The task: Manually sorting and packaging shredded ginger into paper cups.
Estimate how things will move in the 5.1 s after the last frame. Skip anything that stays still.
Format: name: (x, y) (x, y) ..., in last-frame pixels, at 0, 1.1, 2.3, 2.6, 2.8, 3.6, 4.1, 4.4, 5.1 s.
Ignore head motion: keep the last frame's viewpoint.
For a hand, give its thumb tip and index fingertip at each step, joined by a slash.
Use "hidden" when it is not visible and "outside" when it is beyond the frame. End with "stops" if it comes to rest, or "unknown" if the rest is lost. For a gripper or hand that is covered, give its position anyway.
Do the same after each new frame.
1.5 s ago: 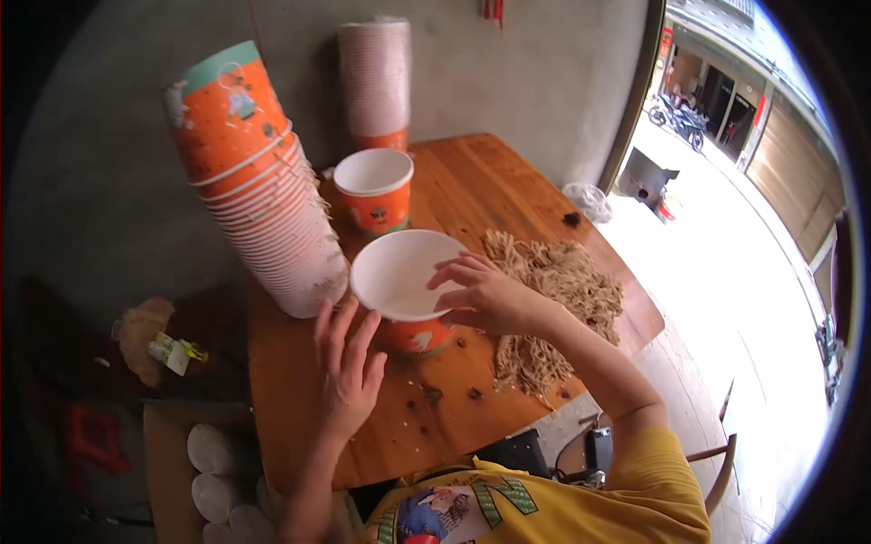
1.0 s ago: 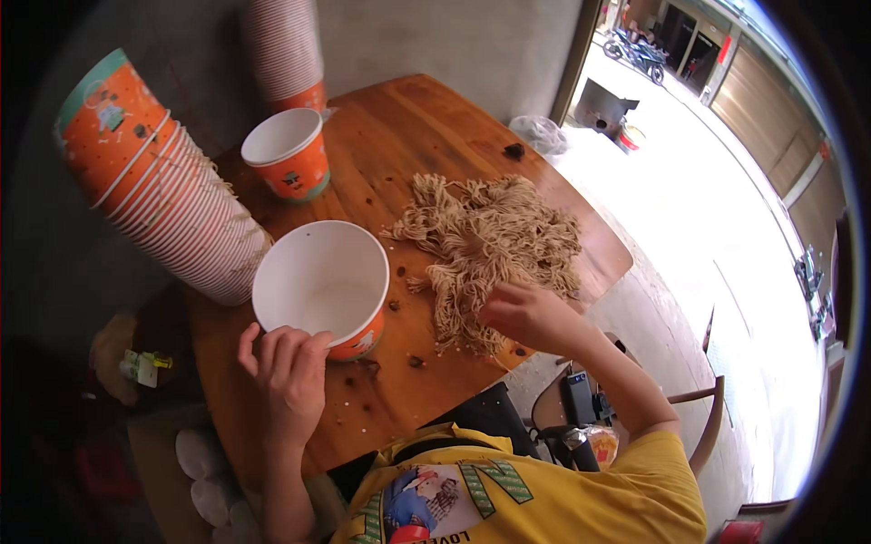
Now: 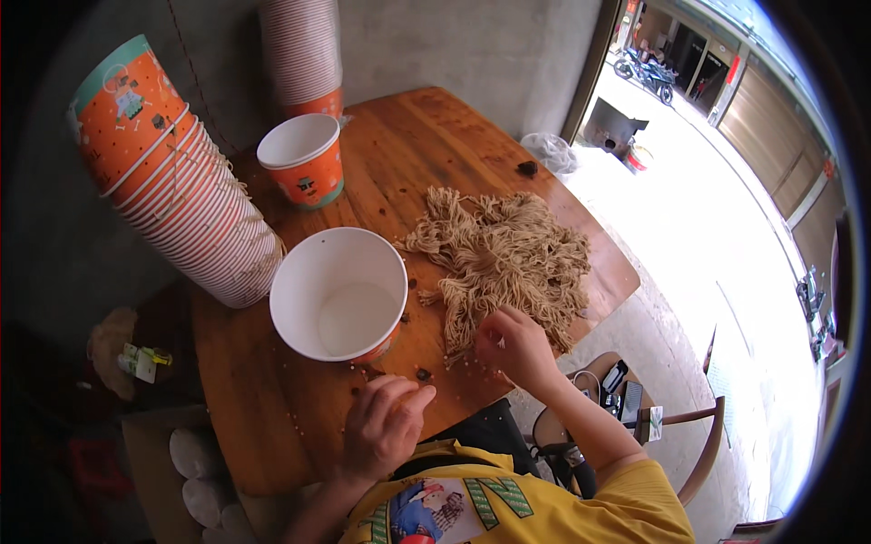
orange paper tub with white inside: (339, 295) (339, 295) (335, 297) (322, 294) (323, 293) (330, 301) (330, 305) (328, 320) (328, 320)
single piece of tan twine: hidden (434, 338) (377, 356) (363, 339) (365, 336) (371, 324) (375, 317) (382, 333) (377, 327)
left hand: (413, 405)/(429, 387) (407, 391)/(402, 376) (340, 361)/(349, 343) (339, 343)/(348, 318) (341, 340)/(349, 314) (363, 336)/(371, 319) (356, 300)/(354, 302) (369, 296)/(373, 304) (385, 322)/(388, 314)
right hand: (482, 335)/(487, 330) (416, 367)/(418, 370) (382, 357)/(390, 355) (374, 347)/(384, 344) (368, 343)/(383, 341) (381, 344)/(393, 339) (398, 342)/(406, 336) (405, 371)/(402, 355) (377, 311)/(362, 306)

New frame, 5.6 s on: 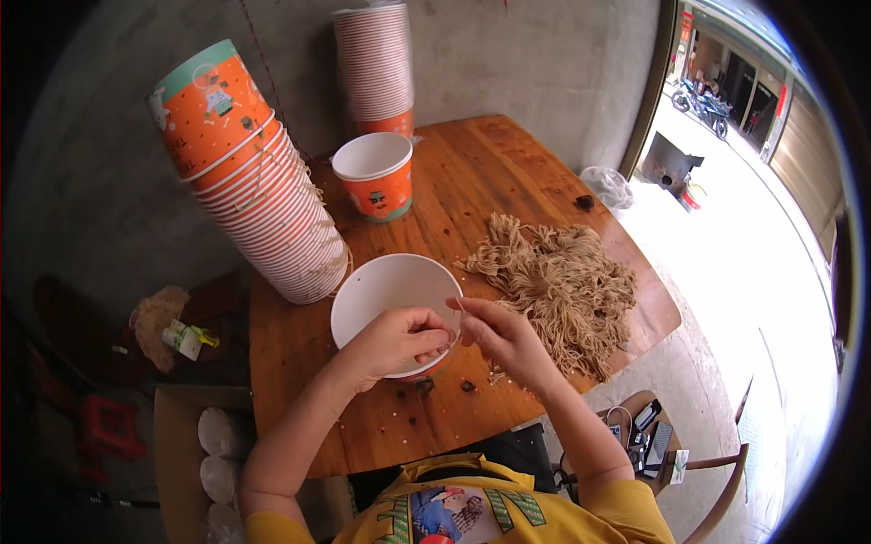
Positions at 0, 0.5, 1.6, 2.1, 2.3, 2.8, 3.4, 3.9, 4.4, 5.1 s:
single piece of tan twine: (457, 318) (467, 329) (463, 324) (453, 336) (452, 340) (446, 343) (449, 352) (468, 353) stops
left hand: (445, 335)/(448, 344) (461, 341)/(459, 344) (446, 349)/(450, 348) (447, 341)/(446, 338) (445, 340)/(444, 334) (447, 345)/(448, 336) (438, 345)/(440, 326) (444, 345)/(451, 327) (443, 359)/(449, 340) (444, 350)/(445, 341)
right hand: (463, 324)/(452, 303) (455, 360)/(463, 313) (454, 358)/(463, 327) (444, 362)/(458, 329) (445, 365)/(459, 333) (447, 360)/(455, 336) (468, 347)/(479, 320) (453, 356)/(456, 342) (458, 353)/(459, 347) (462, 354)/(467, 351)

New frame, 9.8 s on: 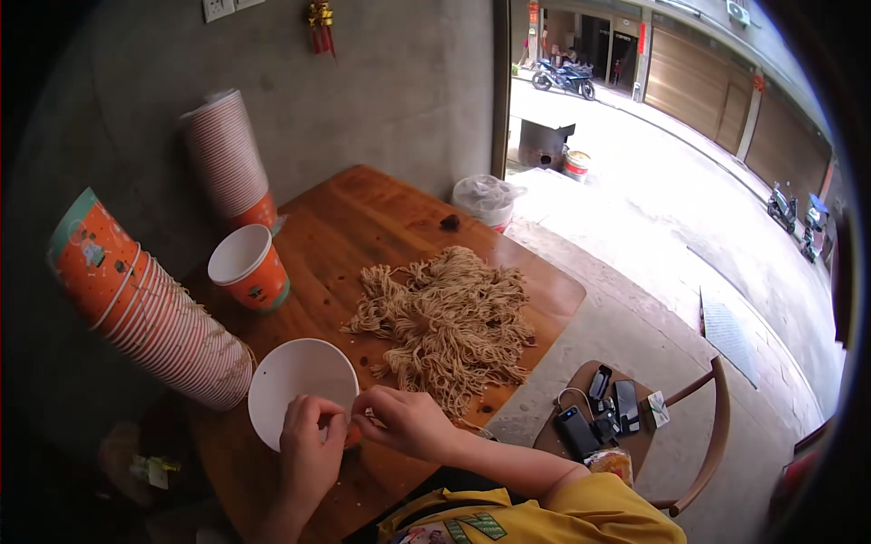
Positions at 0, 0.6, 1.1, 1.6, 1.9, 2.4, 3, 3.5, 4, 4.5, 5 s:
orange paper tub with white inside: (305, 396) (311, 394) (318, 388) (314, 392) (305, 391) (284, 395) (275, 386) (274, 383) (273, 390) (266, 402) (265, 404)
single piece of tan twine: (348, 419) (346, 435) (339, 426) (333, 417) (303, 380) (308, 381) (304, 381) (294, 386) (290, 391) (275, 399) (275, 400)
left hand: (339, 417)/(334, 415) (347, 445)/(336, 428) (349, 448)/(336, 434) (319, 442)/(319, 434) (256, 424)/(263, 427) (346, 411)/(331, 393) (322, 418)/(316, 388) (330, 420)/(327, 409) (312, 422)/(307, 396) (293, 436)/(290, 401) (304, 440)/(300, 403)
right hand: (360, 421)/(362, 409) (360, 424)/(363, 413) (340, 457)/(333, 444) (340, 391)/(327, 387) (411, 301)/(386, 283) (414, 278)/(388, 291) (363, 407)/(366, 403) (349, 424)/(349, 420) (341, 411)/(339, 406) (322, 421)/(325, 417) (322, 423)/(323, 415)

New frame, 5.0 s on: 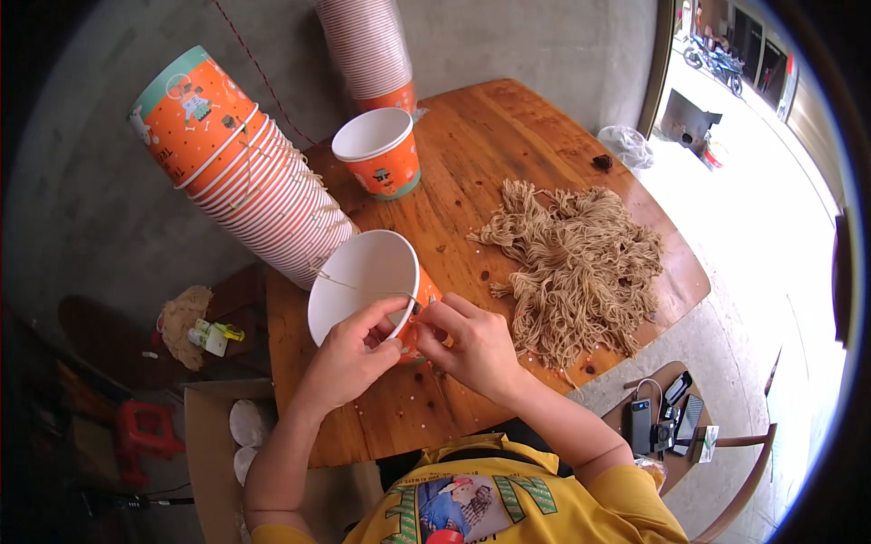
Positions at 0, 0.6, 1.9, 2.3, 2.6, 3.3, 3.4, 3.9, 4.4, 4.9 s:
orange paper tub with white inside: (372, 295) (382, 292) (384, 293) (386, 290) (389, 290) (387, 305) stops
single piece of tan twine: (381, 292) (388, 284) (409, 284) (401, 278) (401, 278) (422, 286) (426, 284) (425, 297) (421, 284) (420, 286)
left hand: (399, 345)/(407, 302) (412, 335)/(424, 299) (415, 340)/(417, 311) (406, 334)/(413, 305) (414, 333)/(419, 309) (410, 301)/(408, 306) (413, 292)/(414, 302) (451, 319)/(458, 318) (456, 325)/(464, 330) (457, 320)/(461, 328)
right hand: (425, 331)/(429, 323) (441, 338)/(444, 332) (439, 331)/(444, 325) (429, 327)/(435, 319) (429, 328)/(435, 320) (460, 340)/(467, 332) (463, 343)/(469, 336) (464, 331)/(466, 323) (464, 303)/(465, 292) (477, 324)/(473, 311)

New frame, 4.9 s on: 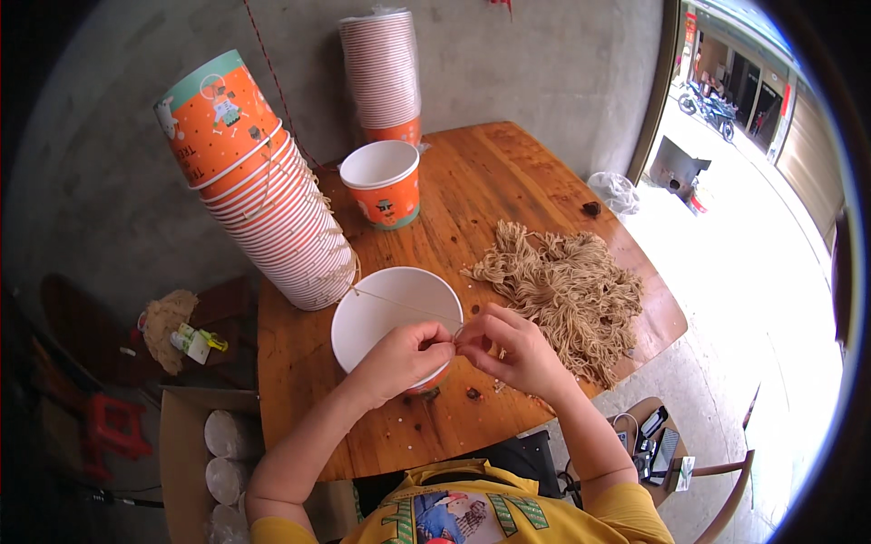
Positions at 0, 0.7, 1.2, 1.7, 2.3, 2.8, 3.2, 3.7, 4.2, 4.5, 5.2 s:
single piece of tan twine: (419, 313) (422, 332) (424, 329) (419, 318) (426, 322) (425, 322) (429, 323) stops
left hand: (451, 347)/(454, 355) (443, 345)/(445, 338) (440, 353)/(441, 335) (444, 363)/(464, 340) (439, 356)/(443, 335) (441, 349)/(437, 341) (442, 351)/(439, 343) (448, 351)/(442, 343) (439, 348)/(440, 341) (441, 352)/(442, 344) (452, 351)/(443, 321)
right hand: (470, 352)/(468, 339) (453, 369)/(456, 359) (457, 363)/(459, 346) (456, 357)/(461, 350) (459, 352)/(463, 348) (458, 357)/(463, 352) (456, 357)/(461, 354) (459, 351)/(466, 353) (460, 352)/(467, 353) (459, 353)/(466, 354) (463, 351)/(470, 347)

